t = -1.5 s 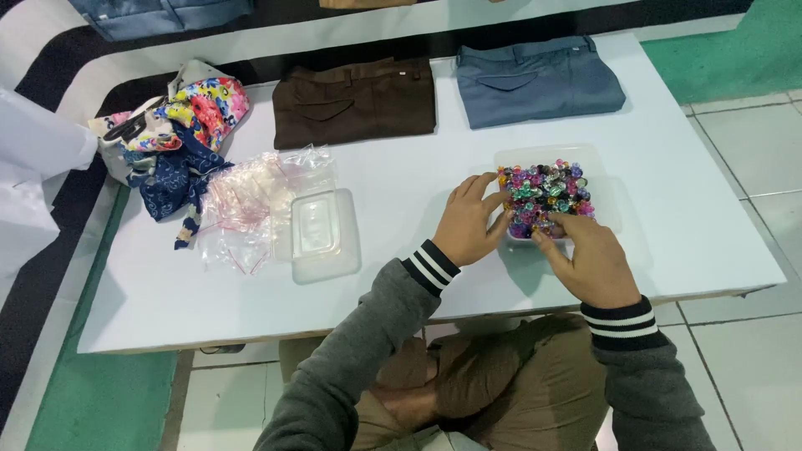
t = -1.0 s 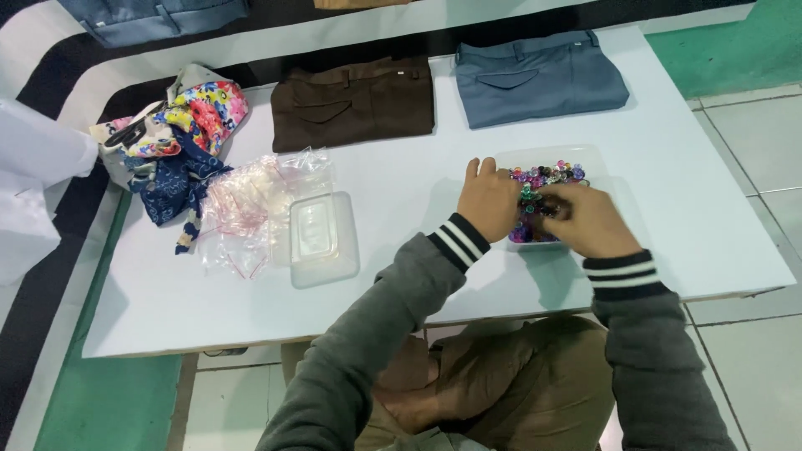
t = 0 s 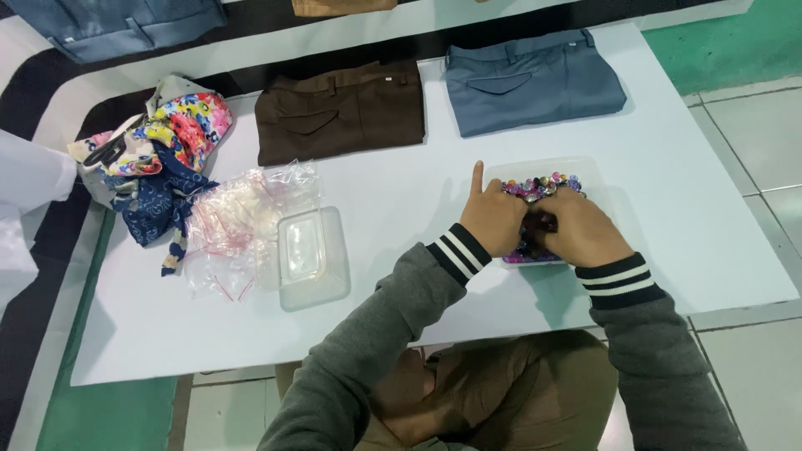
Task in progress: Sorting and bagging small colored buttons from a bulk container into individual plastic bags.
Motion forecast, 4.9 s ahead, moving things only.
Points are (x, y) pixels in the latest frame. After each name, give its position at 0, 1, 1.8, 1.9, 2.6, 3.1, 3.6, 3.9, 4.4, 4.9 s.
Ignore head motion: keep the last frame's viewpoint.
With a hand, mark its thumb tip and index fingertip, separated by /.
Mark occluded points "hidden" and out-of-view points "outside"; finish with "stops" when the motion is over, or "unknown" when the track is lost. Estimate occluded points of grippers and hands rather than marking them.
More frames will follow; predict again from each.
left hand: (512, 229)/(512, 215) (499, 215)/(505, 204) (502, 213)/(505, 202) (506, 206)/(509, 215) (508, 220)/(517, 212) (508, 215)/(516, 208) (518, 209)/(518, 207) (515, 209)/(520, 206) (533, 197)/(541, 188) (522, 198)/(526, 194)
right hand: (537, 233)/(533, 214) (547, 220)/(543, 206) (565, 214)/(563, 198) (556, 218)/(561, 199) (556, 224)/(557, 207) (557, 221)/(555, 218) (558, 216)/(554, 209) (561, 213)/(560, 201) (560, 203)/(557, 193) (529, 209)/(523, 196)

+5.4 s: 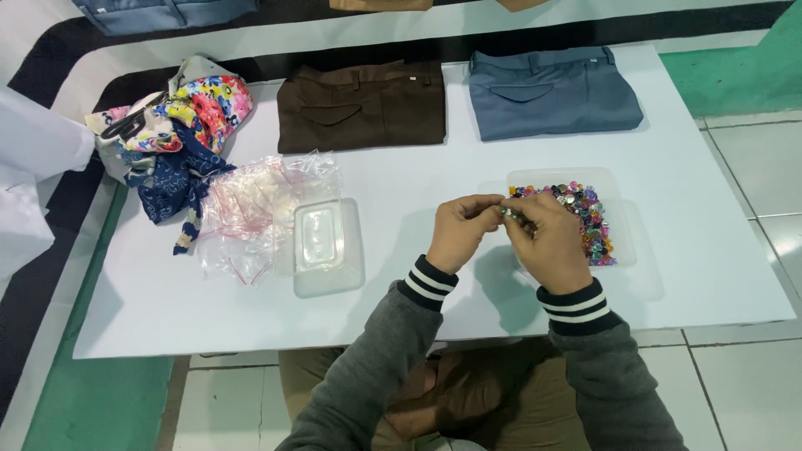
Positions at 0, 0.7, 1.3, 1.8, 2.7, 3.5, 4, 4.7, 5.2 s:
teal translucent button: (504, 210) hidden hidden (415, 208) stops
teal translucent button: (511, 213) (447, 221) (434, 215) (423, 210) (427, 208) stops
left hand: (502, 208)/(504, 199) (422, 226)/(425, 228) (421, 225)/(425, 221) (415, 213)/(417, 205) (417, 214)/(416, 202) (347, 263)/(346, 237) (396, 251)/(391, 230) (354, 263)/(349, 228) (511, 236)/(519, 227)
right hand: (510, 217)/(502, 204) (449, 226)/(446, 219) (444, 224)/(441, 219) (430, 213)/(427, 207) (433, 213)/(432, 202) (439, 239)/(440, 227) (467, 267)/(463, 254) (530, 267)/(535, 256) (604, 244)/(608, 229)

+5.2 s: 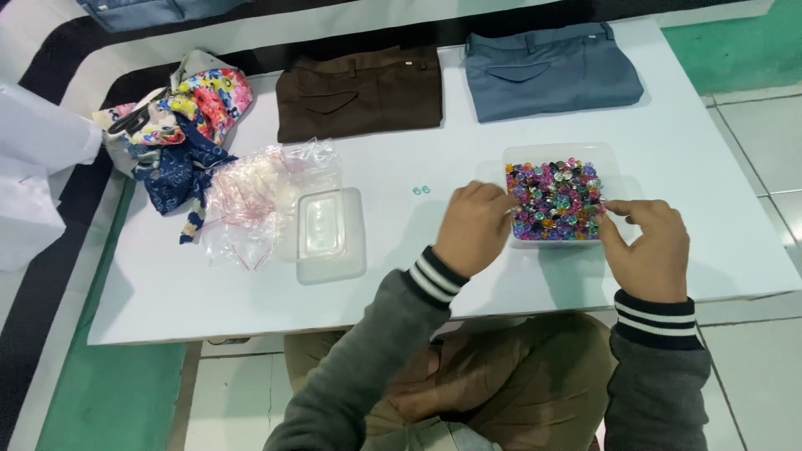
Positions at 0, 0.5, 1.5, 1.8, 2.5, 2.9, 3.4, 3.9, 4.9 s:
teal translucent button: hidden hidden hidden hidden hidden (507, 186) (458, 195) (420, 201) (416, 196)
teal translucent button: hidden hidden hidden hidden hidden hidden (442, 218) (424, 199) (424, 198)
left hand: (508, 214)/(515, 205) (566, 206)/(573, 203) (541, 182)/(548, 178) (521, 189)/(540, 181) (512, 192)/(525, 180) (507, 192)/(514, 184) (420, 212)/(421, 203) (422, 207)/(422, 202) (415, 207)/(416, 190)
right hand: (602, 219)/(606, 204) (593, 228)/(591, 214) (589, 222)/(586, 214) (579, 220)/(584, 207) (564, 199)/(561, 190) (560, 194)/(556, 186) (445, 222)/(442, 212) (432, 202)/(432, 196) (428, 205)/(432, 188)

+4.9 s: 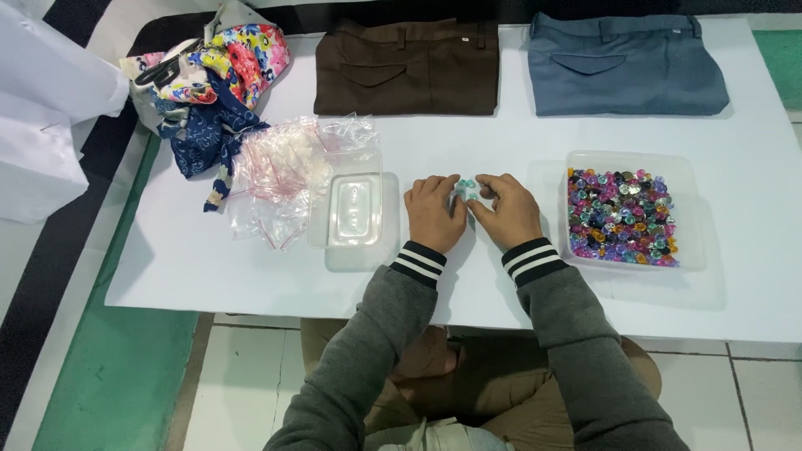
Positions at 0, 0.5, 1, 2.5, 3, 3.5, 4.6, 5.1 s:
left hand: (456, 201)/(459, 182) (460, 199)/(464, 183) (455, 197)/(460, 189) (467, 279)/(457, 251) (493, 313)/(495, 278) (576, 278)/(585, 256) (616, 265)/(605, 244) (623, 256)/(605, 244)
right hand: (471, 202)/(477, 183) (474, 197)/(476, 182) (476, 194)/(478, 187) (479, 271)/(484, 256) (498, 299)/(495, 288) (625, 288)/(634, 275) (652, 234)/(650, 224) (630, 214)/(628, 206)

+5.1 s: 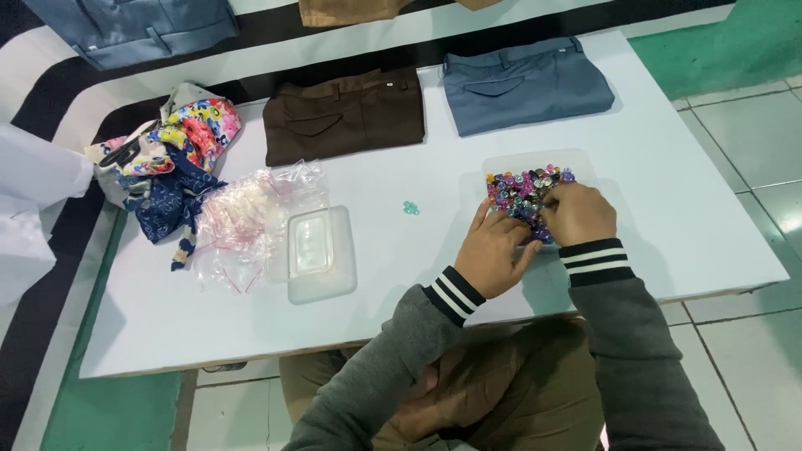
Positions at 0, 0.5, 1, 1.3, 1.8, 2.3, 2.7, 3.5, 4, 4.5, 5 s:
teal translucent button: hidden hidden hidden hidden hidden hidden (440, 215) (413, 218) stops
left hand: (541, 242)/(529, 236) (525, 222)/(525, 211) (537, 198)/(532, 201) (511, 206)/(509, 198) (500, 214)/(501, 208) (461, 214)/(462, 207) (409, 230)/(409, 225) (408, 226)/(405, 221) (409, 228)/(405, 217) (409, 245)/(394, 220) (411, 303)/(400, 277)
right hand: (548, 207)/(546, 202) (549, 199)/(548, 191) (547, 207)/(548, 171) (532, 211)/(536, 190) (527, 205)/(522, 200) (533, 192)/(531, 186) (440, 222)/(436, 216) (413, 221)/(416, 218) (412, 222)/(418, 216) (423, 232)/(429, 218) (434, 297)/(437, 284)

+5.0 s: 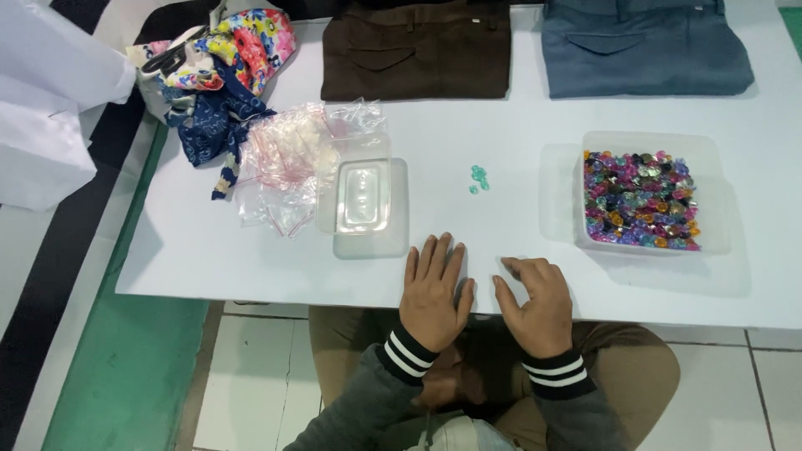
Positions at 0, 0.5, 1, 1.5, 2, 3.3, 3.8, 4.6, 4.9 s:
teal translucent button: hidden hidden hidden hidden (593, 177) (596, 175) (598, 174) (599, 172) (507, 204)
left hand: (471, 279)/(462, 247) (519, 271)/(517, 245) (591, 201)/(595, 199) (595, 205)/(602, 197) (584, 182)/(597, 165) (592, 181)/(603, 165) (594, 181)/(606, 163) (593, 178)/(606, 164) (510, 208)/(511, 196)
right hand: (498, 276)/(502, 263) (530, 289)/(526, 275) (641, 280)/(650, 267) (667, 219)/(674, 204) (609, 183)/(598, 169) (623, 178)/(620, 170) (616, 179)/(609, 180) (655, 157)/(647, 154) (666, 145)/(664, 149)

